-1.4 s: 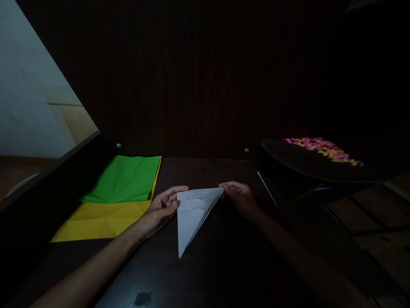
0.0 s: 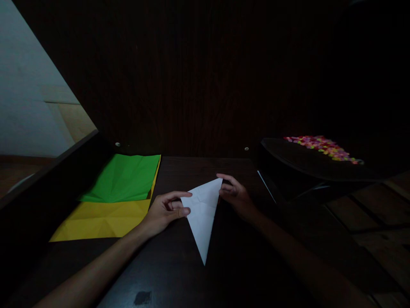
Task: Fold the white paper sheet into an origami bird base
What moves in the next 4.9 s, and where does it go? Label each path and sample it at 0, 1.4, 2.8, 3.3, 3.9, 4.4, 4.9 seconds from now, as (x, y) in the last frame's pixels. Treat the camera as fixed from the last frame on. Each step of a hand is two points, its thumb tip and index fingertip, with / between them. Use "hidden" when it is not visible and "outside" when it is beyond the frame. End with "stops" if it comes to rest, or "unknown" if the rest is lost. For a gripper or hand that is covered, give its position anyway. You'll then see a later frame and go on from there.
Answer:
folded white paper sheet: (202, 212) (207, 209) (196, 208) (194, 208) (194, 206) (194, 209) (190, 208)
left hand: (191, 211)/(191, 197) (193, 206)/(199, 198) (198, 224)/(201, 217) (198, 219)/(199, 232) (195, 213)/(197, 218) (198, 218)/(196, 229) (200, 221)/(204, 221)
right hand: (219, 192)/(217, 175) (210, 203)/(206, 202) (208, 207)/(211, 195) (209, 210)/(212, 202) (210, 202)/(210, 207) (210, 204)/(210, 205) (210, 206)/(211, 213)

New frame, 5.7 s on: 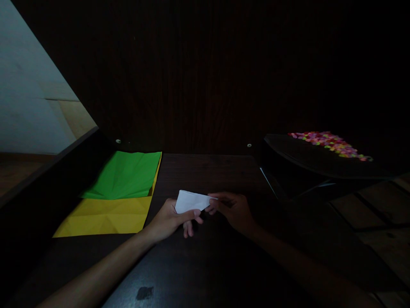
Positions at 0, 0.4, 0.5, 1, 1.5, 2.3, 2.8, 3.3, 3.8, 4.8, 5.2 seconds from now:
folded white paper sheet: (190, 202) (190, 201) (190, 201) (190, 201) (190, 203) (193, 206) (194, 208) (196, 210) (198, 214) (199, 211) (200, 206)
left hand: (202, 212)/(201, 221) (202, 211)/(201, 216) (201, 211)/(201, 216) (200, 210)/(200, 219) (201, 208)/(201, 213) (195, 200)/(197, 203) (191, 197)/(192, 204) (190, 199)/(190, 194) (202, 226)/(213, 208) (201, 223)/(211, 205) (201, 215)/(205, 198)
right hand: (210, 201)/(207, 197) (209, 200)/(207, 197) (209, 200)/(207, 196) (209, 203)/(207, 196) (210, 202)/(207, 196) (212, 198)/(210, 194) (213, 198)/(210, 194) (212, 198)/(209, 195) (210, 199)/(206, 197) (210, 205)/(206, 204) (205, 207)/(203, 205)

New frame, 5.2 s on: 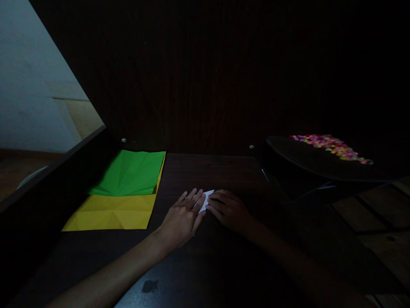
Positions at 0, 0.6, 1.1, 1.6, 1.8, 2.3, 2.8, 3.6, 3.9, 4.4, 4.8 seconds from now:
folded white paper sheet: (202, 204) (200, 203) (200, 205) (201, 204) (201, 203) (201, 203) (200, 203) (199, 197) stops
left hand: (204, 213)/(208, 197) (202, 213)/(207, 195) (203, 217)/(208, 196) (204, 217)/(211, 198) (204, 218)/(211, 200) (202, 221)/(209, 203) (202, 232)/(211, 204) (192, 219)/(209, 206) (192, 212)/(203, 204) (194, 206)/(199, 201) (194, 205)/(197, 200)
right hand: (208, 205)/(205, 204) (210, 200)/(207, 194) (209, 201)/(205, 193) (210, 200)/(206, 192) (211, 199)/(205, 192) (211, 200)/(205, 192) (211, 200)/(205, 191) (214, 198)/(209, 191) (213, 200)/(209, 195) (211, 207)/(211, 205) (210, 206)/(212, 205)

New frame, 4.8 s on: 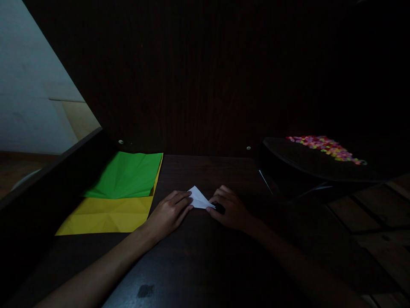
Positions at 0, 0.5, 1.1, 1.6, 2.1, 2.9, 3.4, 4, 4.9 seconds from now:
folded white paper sheet: (197, 200) (197, 202) (199, 200) (204, 222) (207, 220) (209, 219) (207, 221) (207, 216) (208, 205)
left hand: (191, 207)/(195, 202) (190, 210)/(195, 204) (190, 204)/(194, 203) (198, 213)/(206, 209) (201, 220)/(206, 205) (200, 218)/(207, 208) (196, 212)/(205, 208) (197, 207)/(202, 203) (197, 215)/(202, 195)
right hand: (208, 208)/(209, 206) (207, 209)/(209, 209) (210, 205)/(208, 196) (212, 197)/(215, 205) (215, 193)/(218, 202) (221, 192)/(223, 200) (220, 190)/(224, 204) (221, 186)/(225, 204) (225, 181)/(223, 198)

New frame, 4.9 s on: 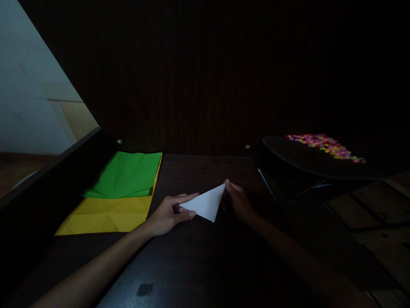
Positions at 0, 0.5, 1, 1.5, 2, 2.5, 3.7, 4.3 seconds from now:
folded white paper sheet: (207, 204) (208, 205) (209, 209) (215, 199) (215, 199) (215, 201) (205, 198) (205, 199)
left hand: (196, 214)/(201, 194) (196, 207)/(202, 197) (196, 213)/(202, 200) (197, 211)/(200, 205) (195, 204)/(194, 211) (195, 207)/(194, 215) (196, 204)/(201, 203) (200, 212)/(200, 190)
right hand: (224, 180)/(222, 196) (212, 192)/(211, 200) (217, 185)/(210, 197) (227, 177)/(219, 187) (226, 178)/(218, 187) (227, 178)/(218, 188) (217, 188)/(214, 200) (214, 190)/(211, 198)

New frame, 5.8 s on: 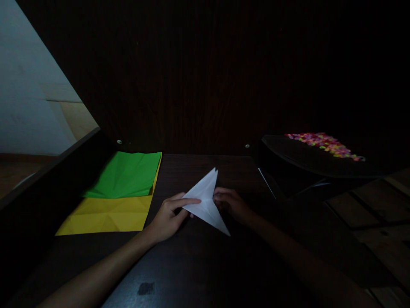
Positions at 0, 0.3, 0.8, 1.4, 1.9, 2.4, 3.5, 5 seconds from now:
folded white paper sheet: (204, 201) (204, 201) (201, 205) (203, 205) (203, 205) (207, 207) (213, 212) (212, 213)
left hand: (190, 207)/(203, 203) (191, 204)/(201, 203) (194, 201)/(193, 190) (193, 203)/(193, 186) (193, 203)/(192, 186) (198, 215)/(197, 188) (198, 221)/(201, 194) (199, 214)/(201, 199)
right hand: (213, 195)/(212, 201) (209, 198)/(212, 203) (208, 200)/(210, 205) (213, 195)/(215, 204) (212, 195)/(213, 194) (216, 199)/(211, 190) (217, 201)/(218, 201) (210, 220)/(204, 214)

